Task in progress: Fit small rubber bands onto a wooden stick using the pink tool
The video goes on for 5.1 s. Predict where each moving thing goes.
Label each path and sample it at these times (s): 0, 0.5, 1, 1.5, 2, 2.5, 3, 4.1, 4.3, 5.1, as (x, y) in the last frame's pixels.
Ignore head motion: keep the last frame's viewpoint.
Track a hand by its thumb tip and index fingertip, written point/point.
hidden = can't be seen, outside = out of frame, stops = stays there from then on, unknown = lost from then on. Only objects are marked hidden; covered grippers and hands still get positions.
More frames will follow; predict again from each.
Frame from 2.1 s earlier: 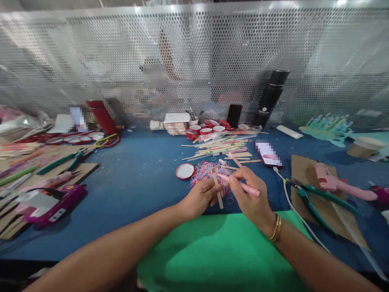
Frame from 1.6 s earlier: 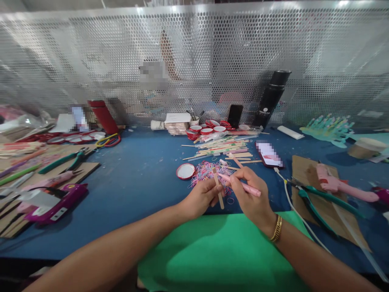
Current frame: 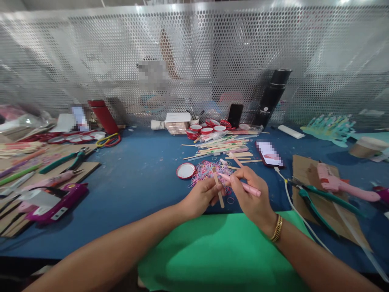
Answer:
pink pen-shaped tool: (241, 185) (239, 186) (237, 187) (239, 186) (242, 184) (243, 181) (265, 194) (256, 200) stops
flat wooden stick: (219, 190) (219, 191) (219, 191) (219, 190) (218, 188) (221, 190) (229, 196) (230, 200) stops
left hand: (225, 184)/(224, 195) (226, 183)/(224, 195) (226, 183)/(223, 195) (226, 183)/(224, 195) (225, 183)/(222, 195) (228, 183)/(225, 194) (241, 193)/(236, 200) (242, 195)/(237, 202) stops
right hand: (233, 177)/(231, 186) (232, 178)/(230, 186) (230, 179)/(229, 187) (231, 178)/(229, 186) (234, 176)/(230, 181) (231, 178)/(229, 178) (254, 188)/(252, 193) (247, 194)/(246, 201) stops

